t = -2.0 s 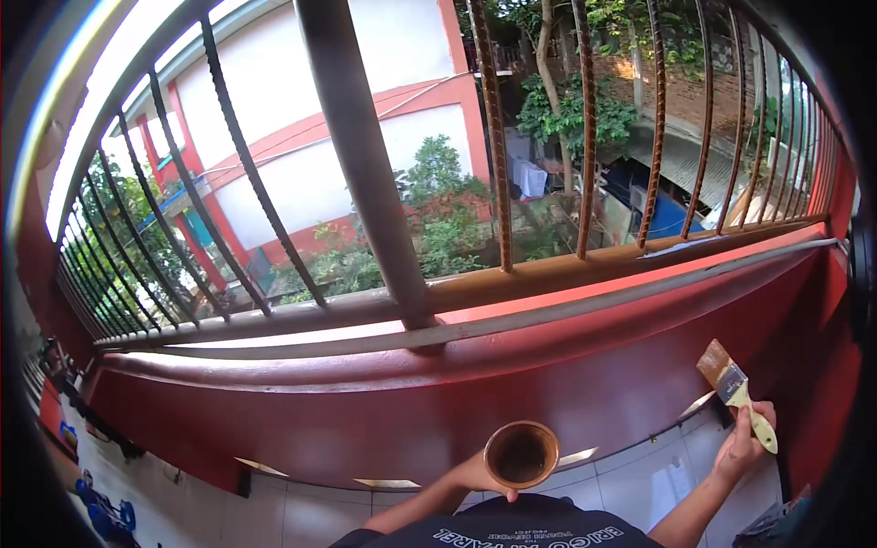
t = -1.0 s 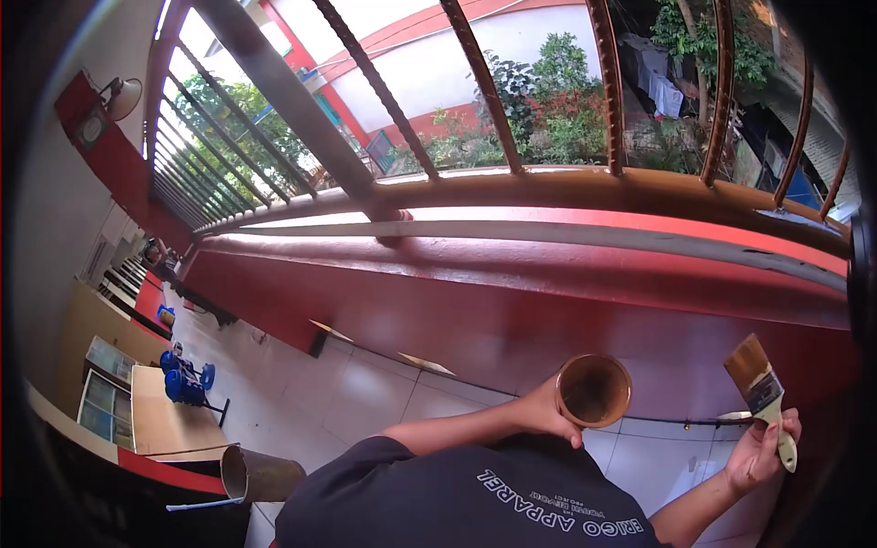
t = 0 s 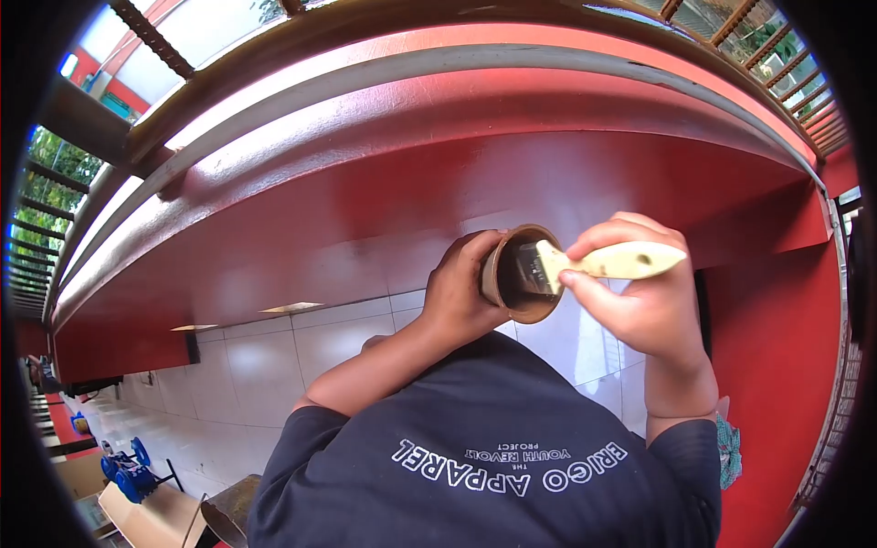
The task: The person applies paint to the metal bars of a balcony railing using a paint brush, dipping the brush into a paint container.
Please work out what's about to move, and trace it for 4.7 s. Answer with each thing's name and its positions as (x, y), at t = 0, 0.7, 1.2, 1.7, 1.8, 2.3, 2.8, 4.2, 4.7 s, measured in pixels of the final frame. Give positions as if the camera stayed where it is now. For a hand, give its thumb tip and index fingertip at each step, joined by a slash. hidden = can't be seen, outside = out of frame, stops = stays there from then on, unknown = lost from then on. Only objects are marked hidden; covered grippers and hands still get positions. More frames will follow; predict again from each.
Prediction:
paint brush with cream handle: (575, 264) (651, 264) (682, 193) outside outside hidden hidden hidden hidden
plastic cup of brown paint: (525, 274) (522, 267) (416, 252) (285, 264) (284, 272) (267, 287) (269, 284) (233, 311) (221, 310)
left hand: (530, 300)/(504, 236) (533, 297)/(499, 226) (454, 294)/(393, 207) (312, 315)/(270, 216) (299, 322)/(268, 223) (268, 328)/(263, 236) (271, 329)/(266, 233) (234, 341)/(233, 276) (223, 342)/(222, 279)
right hand: (580, 273)/(584, 259) (670, 267)/(682, 254) (721, 213)/(723, 194) unknown

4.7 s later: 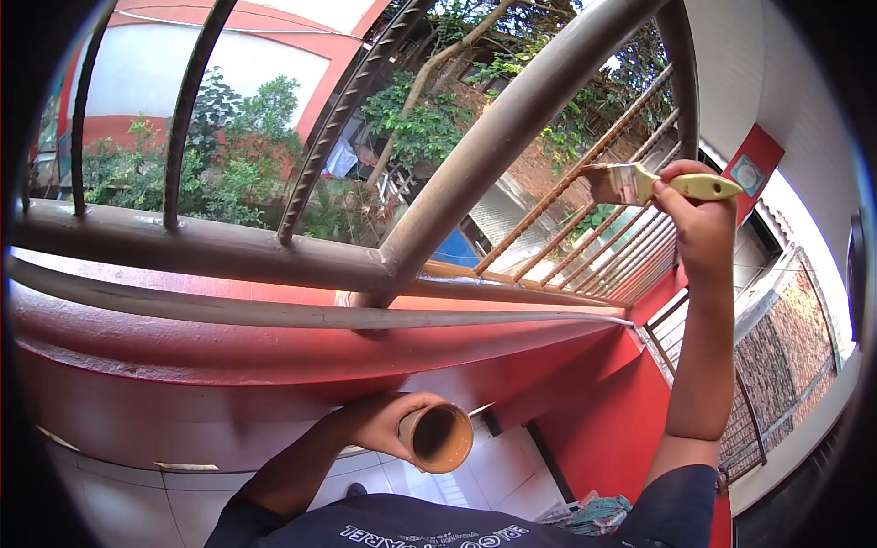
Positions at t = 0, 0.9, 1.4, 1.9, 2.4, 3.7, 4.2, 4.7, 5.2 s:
paint brush with cream handle: (651, 185) (652, 161) (563, 225) (551, 218) (664, 119) (646, 194) (723, 182) (709, 145) (666, 168)
right hand: (654, 183)/(656, 176) (656, 175)/(657, 167) (581, 238)/(574, 233) (560, 214)/(563, 207) (660, 126)/(661, 117) (668, 198)/(669, 194) (721, 187)/(728, 179) (717, 155)/(722, 148) (677, 185)/(677, 176)

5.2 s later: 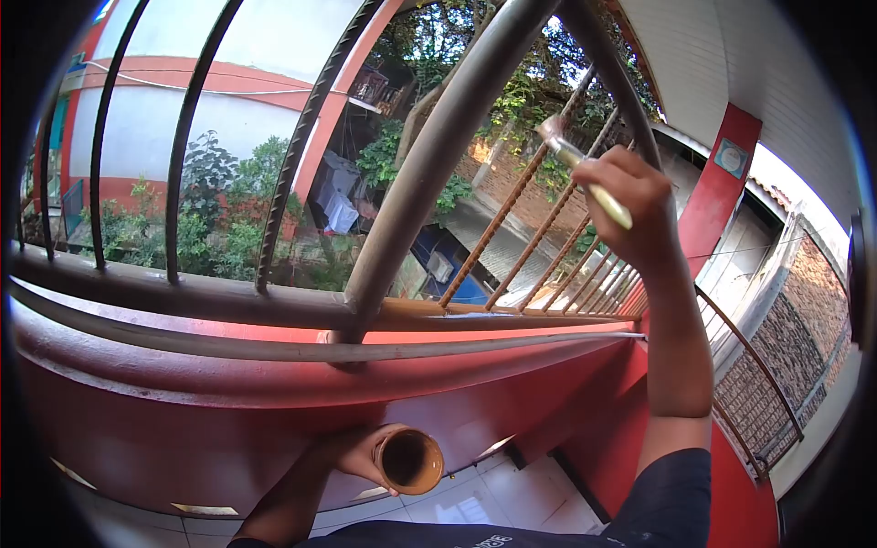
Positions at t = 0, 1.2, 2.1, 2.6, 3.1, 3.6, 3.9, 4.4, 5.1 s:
paint brush with cream handle: (582, 167) (597, 158) (601, 404) (581, 428) (578, 416) (637, 314) (624, 205) (583, 219) (555, 363)
plastic cup of brown paint: (407, 460) (408, 460) (429, 478) (491, 457) (470, 476) (438, 529) outside outside outside
left hand: (396, 497)/(424, 439) (395, 497)/(424, 441) (456, 512)/(427, 460) (518, 485)/(483, 442) (496, 498)/(464, 459) (466, 538)/(432, 509) outside outside outside
right hand: (599, 181)/(592, 171) (603, 169)/(603, 160) (610, 412)/(614, 409) (580, 432)/(587, 427) (581, 423)/(587, 416) (633, 324)/(644, 317) (626, 214)/(626, 208) (590, 234)/(593, 229) (559, 372)/(568, 369)

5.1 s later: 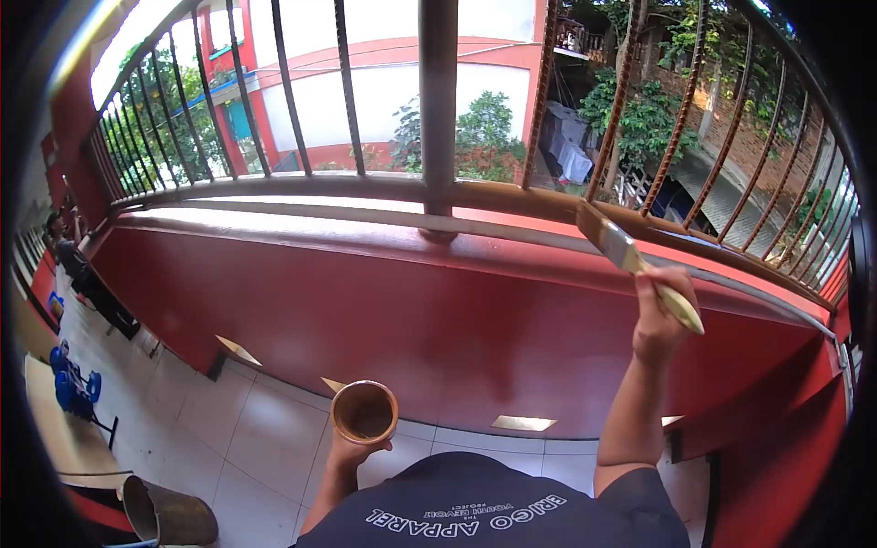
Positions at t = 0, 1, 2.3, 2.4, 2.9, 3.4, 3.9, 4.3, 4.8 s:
paint brush with cream handle: (633, 262) (681, 456) outside outside outside outside hidden hidden hidden
plastic cup of brown paint: (364, 412) (533, 401) (404, 490) (425, 515) outside (670, 524) (717, 495) (762, 511) (784, 490)
left hand: (397, 447)/(376, 396) (533, 442)/(536, 379) (392, 526)/(429, 478) outside/(454, 496) outside outside/(675, 515) (710, 517)/(720, 489) (754, 530)/(763, 506) (779, 506)/(785, 487)
right hand: (640, 278)/(650, 275) (671, 455)/(680, 460) outside outside outside outside unknown

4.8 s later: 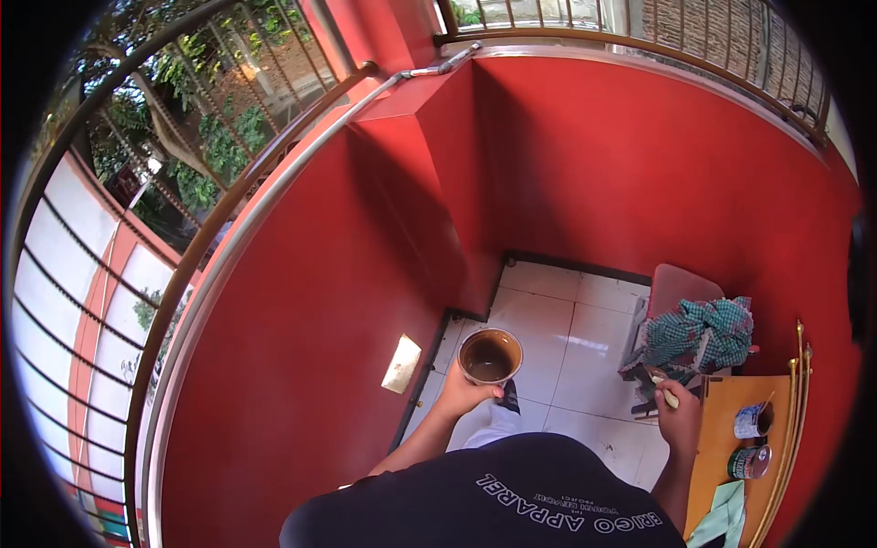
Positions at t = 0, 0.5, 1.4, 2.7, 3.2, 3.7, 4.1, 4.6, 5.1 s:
paint brush with cream handle: (663, 390) (661, 303) (726, 244) (779, 394) (796, 444) (792, 435) (784, 463) (760, 493) (725, 520)
plastic cup of brown paint: (489, 358) (579, 264) (703, 242) (774, 376) (787, 436) (781, 434) (771, 467) (744, 493) (707, 524)
green checkered cloth: (696, 336) (696, 336) (696, 336) (704, 349) (686, 351) (682, 355) (670, 362) (633, 374) (572, 436)
red padded chair: (680, 304) (680, 304) (680, 304) (680, 304) (697, 305) (696, 309) (669, 317) (636, 324) (573, 382)
left hand: (508, 391)/(492, 341) (577, 298)/(583, 250) (710, 272)/(694, 223) (723, 329)/(730, 289) (698, 333)/(698, 324) (687, 332)/(688, 328) (668, 361)/(667, 358) (624, 381)/(625, 377) (551, 463)/(551, 456)
right hand: (659, 394)/(664, 387) (644, 309)/(656, 302) (698, 256)/(724, 244) (755, 367)/(783, 385) (773, 430)/(797, 444) (767, 424)/(787, 442) (754, 469)/(782, 470) (723, 502)/(758, 494) (680, 537)/(726, 520)

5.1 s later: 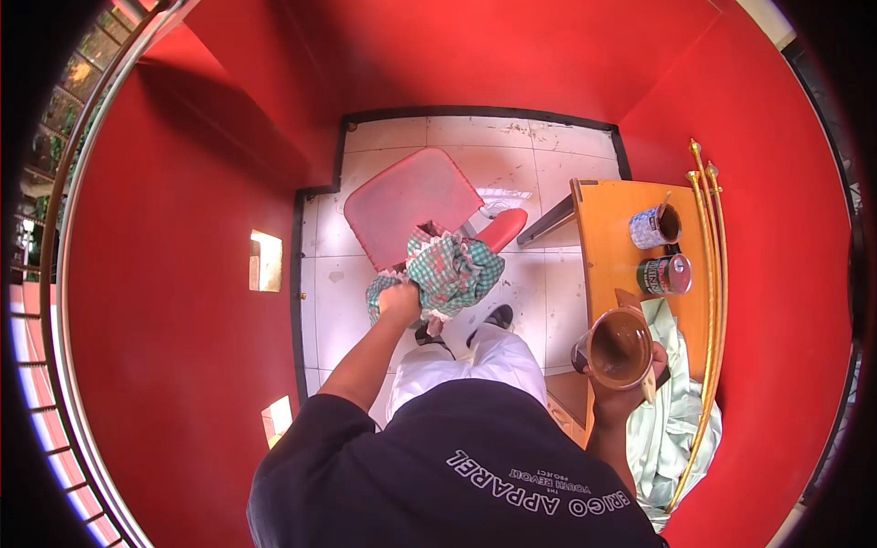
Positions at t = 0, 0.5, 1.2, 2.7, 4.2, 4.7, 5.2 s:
paint brush with cream handle: (643, 342) (695, 342) (745, 332) (760, 324) (725, 383) (723, 436) (731, 415)
plastic cup of brown paint: (617, 349) (675, 341) (733, 341) (751, 321) (709, 380) (710, 434) (717, 416)
green checkered cloth: (445, 274) (462, 272) (575, 80) (726, 177) (691, 212) stops
red padded chair: (414, 212) (416, 209) (375, 208) stops
small black case: (671, 249) (671, 249) (671, 249) (671, 249) hidden (668, 252) (689, 286)
left hand: (411, 304)/(410, 297) (419, 300)/(420, 299) outside (729, 161)/(730, 162) (703, 275)/(707, 268) (669, 287)/(670, 276) (681, 326)/(680, 320)
right hand: (579, 369)/(646, 342) (641, 358)/(695, 337) (711, 349)/(745, 341) (738, 301)/(759, 340) (689, 382)/(722, 386) (702, 431)/(718, 441) (717, 418)/(726, 421)

